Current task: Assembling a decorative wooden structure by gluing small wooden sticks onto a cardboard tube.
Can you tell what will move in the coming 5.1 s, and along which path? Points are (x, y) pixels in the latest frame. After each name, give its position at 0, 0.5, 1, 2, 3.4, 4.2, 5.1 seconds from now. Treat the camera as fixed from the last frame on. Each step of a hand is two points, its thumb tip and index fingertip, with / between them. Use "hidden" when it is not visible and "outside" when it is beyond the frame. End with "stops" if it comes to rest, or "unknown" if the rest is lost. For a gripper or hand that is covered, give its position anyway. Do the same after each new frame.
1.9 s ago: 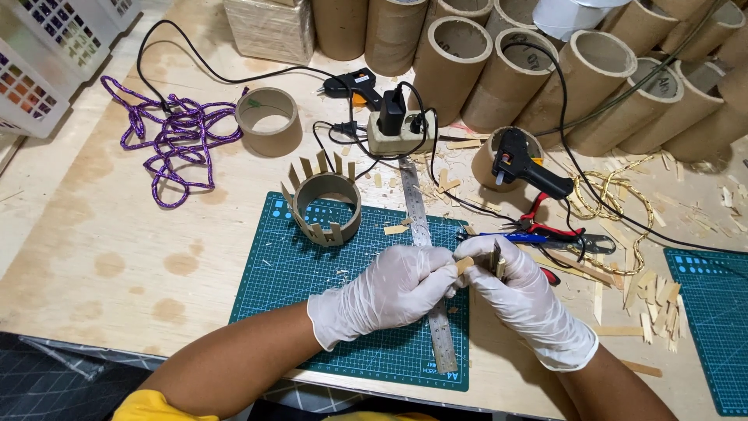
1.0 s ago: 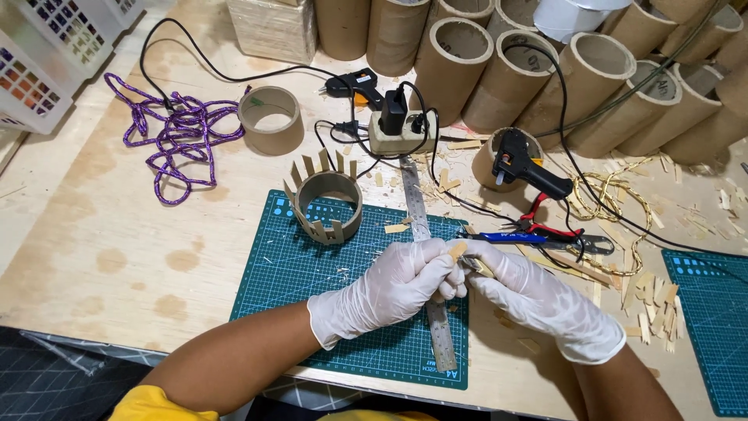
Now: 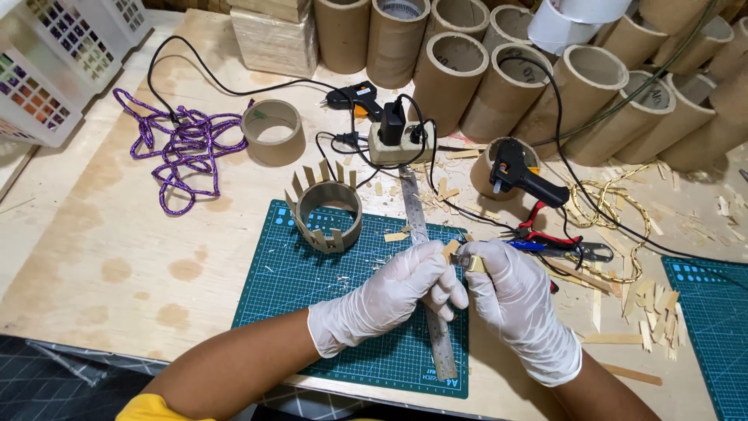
pale yellow utility knife: (473, 263) (507, 243) (472, 265) (474, 262) (470, 259) (470, 264) (468, 257)
right hand: (468, 261)/(461, 256) (505, 245)/(486, 237) (473, 276)/(461, 260) (472, 267)/(466, 253) (464, 267)/(459, 258) (470, 273)/(451, 266) (462, 266)/(457, 272)

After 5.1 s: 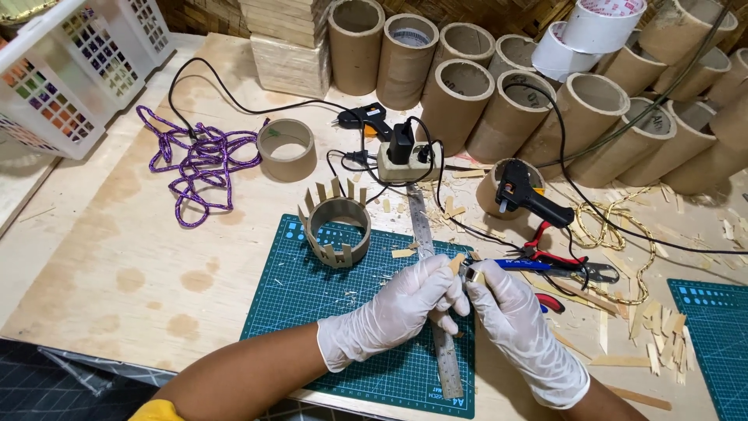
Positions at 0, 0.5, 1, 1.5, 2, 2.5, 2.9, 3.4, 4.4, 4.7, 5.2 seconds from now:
small flat wooden stick: (456, 263) (469, 280) (470, 281) (449, 259) (451, 263) (453, 264) (455, 264) (467, 282) (449, 267) stops
pale yellow utility knife: (477, 276) (496, 261) (502, 270) (473, 274) (472, 280) (473, 279) (496, 259) (504, 277) (475, 284) stops
left hand: (452, 272)/(453, 299) (465, 295)/(456, 318) (462, 286)/(469, 314) (445, 267)/(450, 299) (449, 277)/(449, 302) (452, 277)/(449, 308) (450, 268)/(456, 306) (458, 290)/(462, 313) (446, 273)/(447, 307) (448, 276)/(448, 310) (449, 275)/(439, 310)
right hand: (470, 284)/(465, 291) (494, 269)/(469, 266) (476, 276)/(470, 279) (480, 288)/(457, 273) (479, 298)/(465, 261) (477, 282)/(461, 281) (492, 254)/(475, 266) (480, 279)/(476, 282) (475, 290)/(470, 297) (472, 290)/(469, 298) (468, 287)/(469, 296)

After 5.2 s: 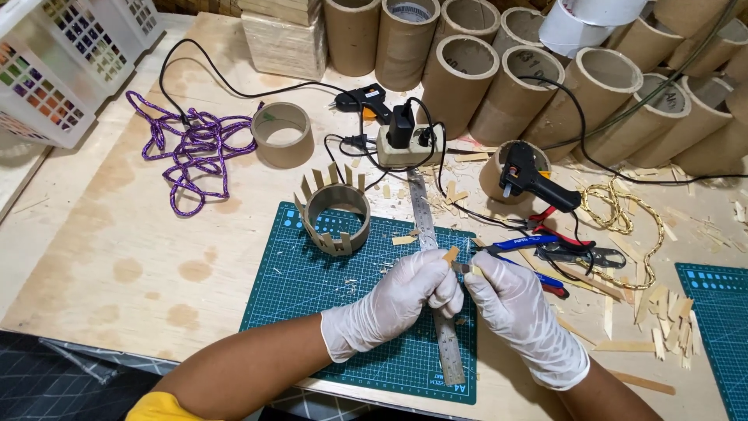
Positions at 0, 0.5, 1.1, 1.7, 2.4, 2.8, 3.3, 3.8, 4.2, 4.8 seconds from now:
small flat wooden stick: (450, 255) (476, 300) (448, 254) (450, 255) (461, 269) (451, 241) stops
pale yellow utility knife: (472, 269) (519, 235) (473, 273) (468, 272) (482, 249) (484, 258) (472, 263) (469, 263) (475, 259) (475, 255)
left hand: (449, 263)/(439, 299) (471, 309)/(456, 339) (444, 261)/(440, 293) (446, 263)/(437, 298) (465, 289)/(461, 323) (444, 249)/(428, 269) (444, 250)/(434, 261) (445, 255)/(434, 261) (448, 256)/(435, 260) (442, 259)/(436, 266)
right hand: (469, 275)/(470, 284) (520, 241)/(505, 265) (472, 275)/(446, 289) (467, 276)/(456, 284) (477, 245)/(475, 280) (490, 271)/(468, 262) (480, 287)/(483, 256) (476, 286)/(476, 258) (479, 269)/(480, 265) (478, 264)/(486, 273)

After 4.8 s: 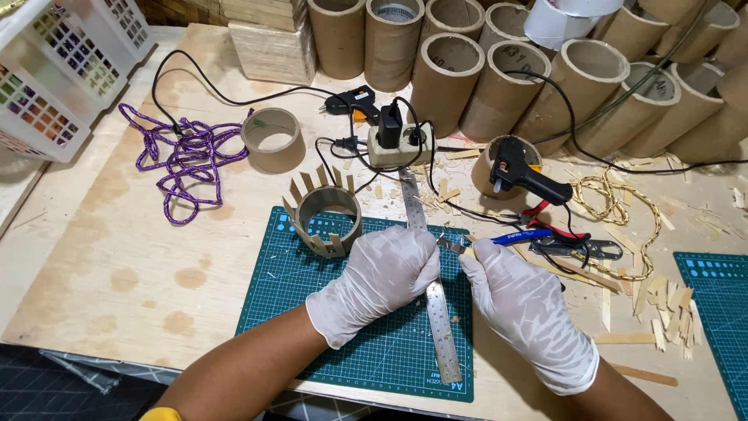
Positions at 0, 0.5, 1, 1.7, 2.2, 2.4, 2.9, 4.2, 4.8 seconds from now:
small flat wooden stick: (439, 239) (450, 258) (442, 249) (442, 250) (443, 253) (442, 253) (445, 260) (439, 245) (438, 242)
pale yellow utility knife: (465, 250) (521, 226) (468, 265) (466, 270) (467, 273) (467, 273) (469, 275) (463, 268) (458, 260)
left hand: (431, 256)/(425, 263) (440, 268)/(431, 281) (440, 256)/(445, 288) (437, 254)/(429, 296) (436, 254)/(423, 290) (436, 254)/(422, 291) (438, 269)/(422, 303) (428, 250)/(419, 260) (435, 247)/(419, 252)
right hand: (468, 259)/(477, 268) (526, 218)/(517, 272) (471, 275)/(460, 274) (471, 279)/(459, 279) (472, 280)/(458, 274) (472, 280)/(457, 272) (468, 278)/(464, 278) (468, 279)/(456, 267) (466, 274)/(464, 259)

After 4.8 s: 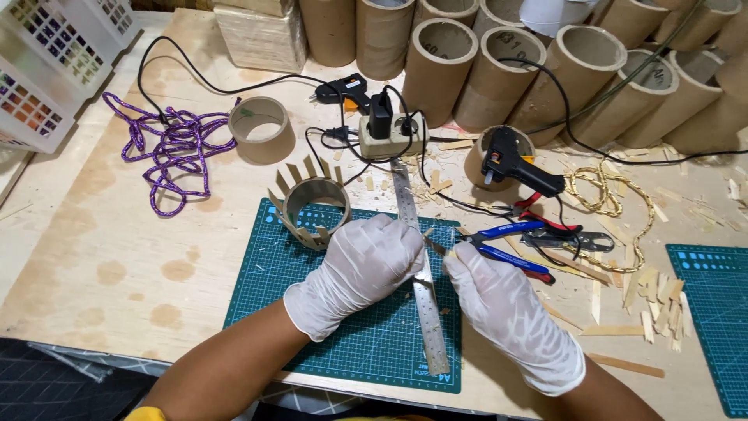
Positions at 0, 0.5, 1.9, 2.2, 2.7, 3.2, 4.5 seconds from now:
small flat wooden stick: (425, 235) (427, 230) (644, 103) (625, 111) stops
pale yellow utility knife: (448, 253) (450, 239) (680, 143) (674, 145) (645, 138) (654, 136) (662, 119)
left hand: (422, 240)/(406, 245) (426, 247)/(407, 243) (637, 110)/(619, 178) (618, 119)/(601, 179) (609, 129)/(601, 191) (613, 126)/(572, 189) (617, 127)/(593, 156)
right hand: (454, 268)/(453, 252) (445, 253)/(456, 234) (689, 153)/(658, 177) (683, 151)/(668, 176) (646, 142)/(644, 167) (657, 145)/(650, 172) (671, 125)/(666, 167)

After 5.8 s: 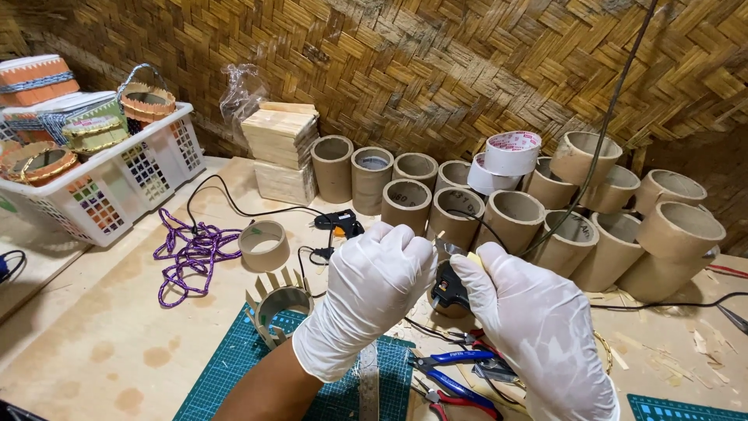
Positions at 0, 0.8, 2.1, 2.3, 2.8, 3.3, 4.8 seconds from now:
small flat wooden stick: (438, 237) (435, 245) (434, 265) (433, 264) (435, 261) (432, 268) (439, 251)
pale yellow utility knife: (470, 257) (467, 259) (466, 281) (464, 280) (468, 273) (520, 259) (474, 273)
left hand: (428, 241)/(411, 261) (430, 251)/(407, 266) (426, 266)/(425, 316) (424, 266)/(418, 313) (427, 269)/(408, 313) (425, 275)/(428, 313) (426, 249)/(406, 279)
right hand: (460, 259)/(484, 281) (461, 266)/(484, 281) (461, 283)/(470, 312) (460, 284)/(459, 310) (463, 277)/(471, 290) (520, 263)/(496, 284) (468, 279)/(485, 303)

